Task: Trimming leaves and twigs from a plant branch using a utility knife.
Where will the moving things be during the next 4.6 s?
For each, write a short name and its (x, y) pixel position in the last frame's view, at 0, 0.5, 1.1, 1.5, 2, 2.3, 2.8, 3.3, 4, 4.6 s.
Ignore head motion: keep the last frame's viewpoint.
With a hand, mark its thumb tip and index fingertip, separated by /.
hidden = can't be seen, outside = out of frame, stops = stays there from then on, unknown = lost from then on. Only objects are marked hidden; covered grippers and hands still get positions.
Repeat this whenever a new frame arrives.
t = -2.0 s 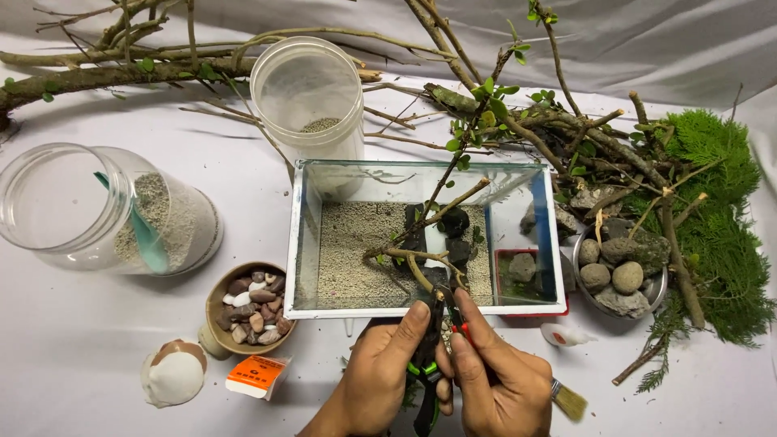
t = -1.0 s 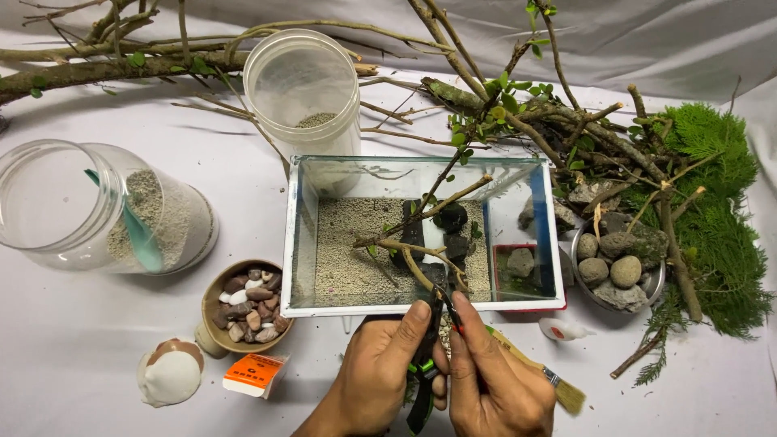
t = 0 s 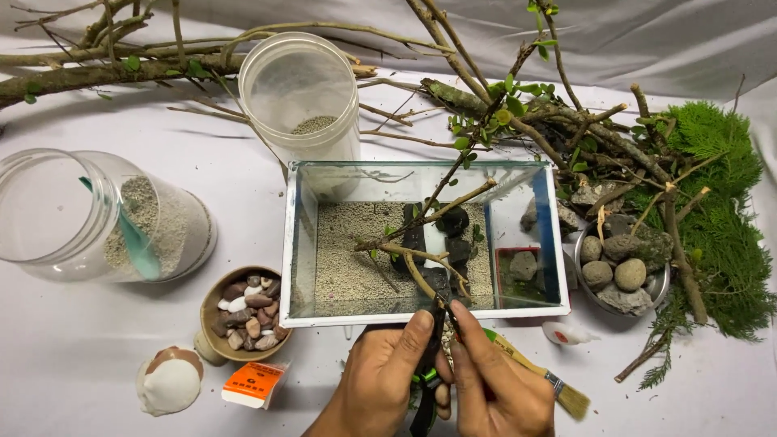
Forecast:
forked branch with small leaves: (421, 216) (421, 218) (424, 222) (415, 225) (419, 225) (410, 228) (417, 222) (426, 216) (419, 236) (407, 237)
black and green pliers: (426, 370) (426, 370) (425, 371) (424, 371) (423, 373) (424, 371) (422, 375) (432, 380) (440, 406) (443, 373)
red utility knife: (456, 330) (455, 330) (459, 334) (462, 337) (463, 339) (464, 340) (489, 357) (499, 367) (509, 381) (560, 406)
left hand: (429, 313)/(448, 385) (427, 312)/(446, 380) (429, 313)/(446, 386) (427, 313)/(445, 383) (425, 313)/(449, 382) (430, 316)/(444, 381) (424, 316)/(446, 382) (429, 318)/(460, 387) (448, 361)/(448, 425) (449, 358)/(441, 401)
right hand: (457, 345)/(455, 308) (458, 346)/(451, 307) (443, 343)/(455, 311) (461, 353)/(455, 303) (449, 346)/(456, 312) (463, 351)/(455, 299) (479, 349)/(454, 314) (479, 360)/(492, 302) (472, 352)/(482, 342) (517, 361)/(521, 357)

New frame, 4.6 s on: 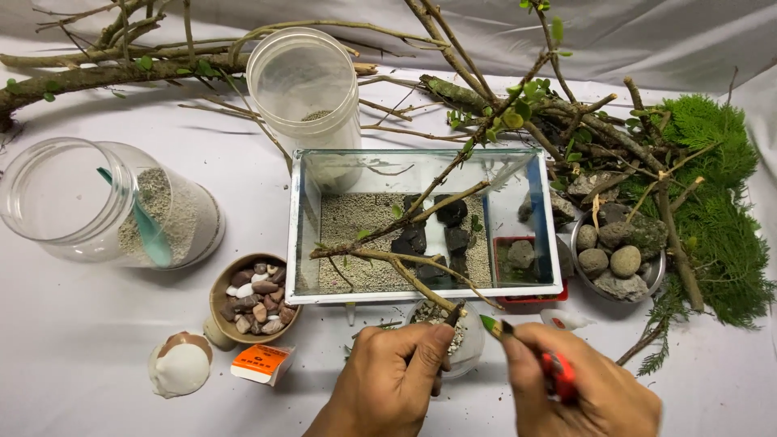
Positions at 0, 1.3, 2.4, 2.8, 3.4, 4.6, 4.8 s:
black and green pliers: (442, 346) (407, 364) (408, 354) (419, 354) (417, 349) stops
red utility knife: (552, 371) (505, 376) (504, 346) (477, 335) (466, 327) (452, 317) (449, 316)
left hand: (447, 330)/(440, 373) (401, 305)/(438, 377) (401, 291)/(437, 359) (416, 301)/(442, 361) (414, 296)/(451, 338) (415, 291)/(439, 354) (415, 291)/(438, 354)
right hand: (512, 331)/(516, 328) (513, 400)/(499, 329) (510, 358)/(488, 338) (487, 337)/(449, 346) (466, 336)/(442, 302) (455, 332)/(460, 288) (448, 329)/(450, 288)

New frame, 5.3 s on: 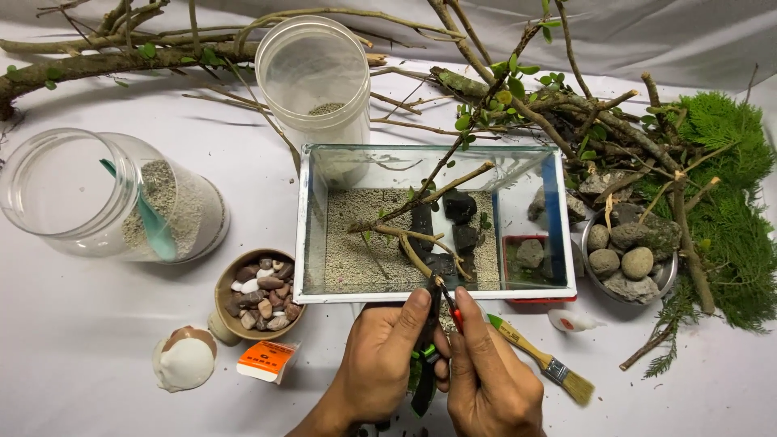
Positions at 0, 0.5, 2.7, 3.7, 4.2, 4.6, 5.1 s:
forked branch with small leaves: (416, 199) (419, 195) (472, 250) (572, 363) (703, 349) (675, 380) (654, 404)
black and green pliers: (425, 350) (426, 352) outside outside outside outside (352, 374)
red utility knife: (456, 317) (455, 318) (462, 353) (461, 339) stops
left hand: (425, 292)/(447, 357) (424, 293)/(447, 359) outside outside outside (365, 434)/(361, 432) (369, 382)/(342, 368)
right hand: (455, 336)/(456, 296) (454, 339)/(456, 295) (465, 366)/(467, 338) outside/(508, 409) (600, 404)/(618, 387) unknown

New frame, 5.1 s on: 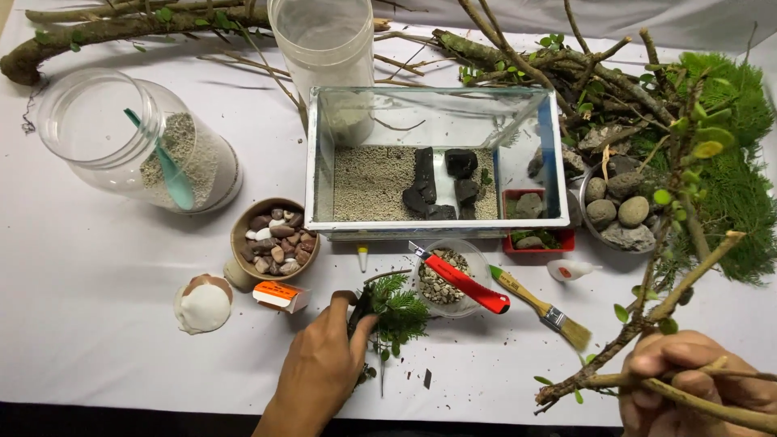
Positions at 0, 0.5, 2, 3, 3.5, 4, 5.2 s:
forked branch with small leaves: (641, 318) (618, 329) (387, 326) (385, 287) (390, 286) (396, 282) (416, 281)
small green cypress sprig: (661, 300) (661, 300) (661, 300) (661, 300) (667, 288) (666, 274) (668, 269)
left hand: (375, 325)/(350, 313) (370, 319)/(354, 310) (422, 354)/(419, 326) (415, 335)/(404, 310) (422, 331)/(411, 311) (422, 329)/(415, 308) (427, 324)/(421, 303)
right hand: (689, 373)/(667, 351) (650, 372)/(635, 353) (580, 327)/(590, 312) (667, 281)/(680, 273) (676, 277)/(681, 273) (679, 280)/(677, 272) (673, 272)/(678, 276)

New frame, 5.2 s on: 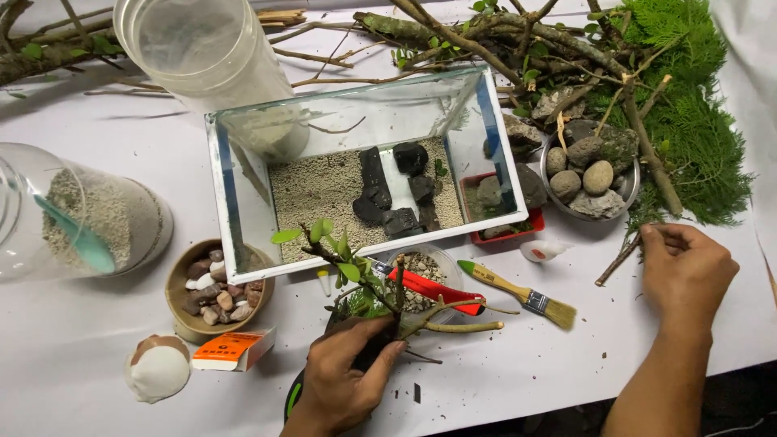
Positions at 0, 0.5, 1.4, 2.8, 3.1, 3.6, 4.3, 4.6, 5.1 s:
forked branch with small leaves: (382, 297) (379, 300) (370, 298) (349, 348) stops
small green cypress sprig: (641, 225) (640, 220) (620, 286) (346, 380) (326, 378) (325, 381) (323, 385) (297, 399) (298, 400)
left hand: (401, 344)/(391, 322) (398, 342)/(391, 322) (391, 340)/(380, 315) (357, 376)/(346, 371) (337, 376)/(319, 372) (331, 368)/(326, 362) (319, 387)/(312, 390) (291, 401)/(281, 410) (294, 402)/(285, 409)
right hand: (647, 227)/(652, 230) (651, 226)/(654, 231) (665, 283)/(658, 285) (493, 358)/(492, 359) (429, 381)/(437, 376) (418, 401)/(426, 397) (435, 372)/(438, 365) (412, 390)/(416, 374) (419, 392)/(413, 379)

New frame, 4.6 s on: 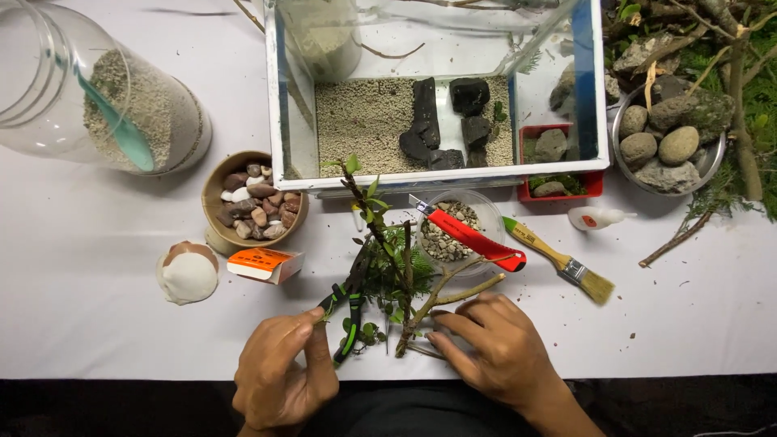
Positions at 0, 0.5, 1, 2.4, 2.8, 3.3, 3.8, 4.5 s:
red utility knife: (472, 238) (472, 238) (472, 238) (465, 224) (544, 265) (483, 345) (465, 340) (451, 339)
small green cypress sprig: (325, 316) (328, 315) (367, 300) (412, 330) (415, 338) (441, 353) (450, 362) (434, 365)
left hand: (316, 320)/(307, 324) (319, 321)/(311, 324) (358, 302)/(351, 303) (410, 318)/(379, 276) (414, 326)/(381, 276) (440, 342)/(409, 284) (447, 344)/(421, 283) (438, 338)/(418, 279)
right hand: (432, 334)/(438, 319) (436, 338)/(433, 325) (504, 291)/(506, 296) (465, 245)/(463, 215) (524, 275)/(520, 255) (483, 357)/(459, 282) (469, 351)/(446, 314) (454, 344)/(438, 312)

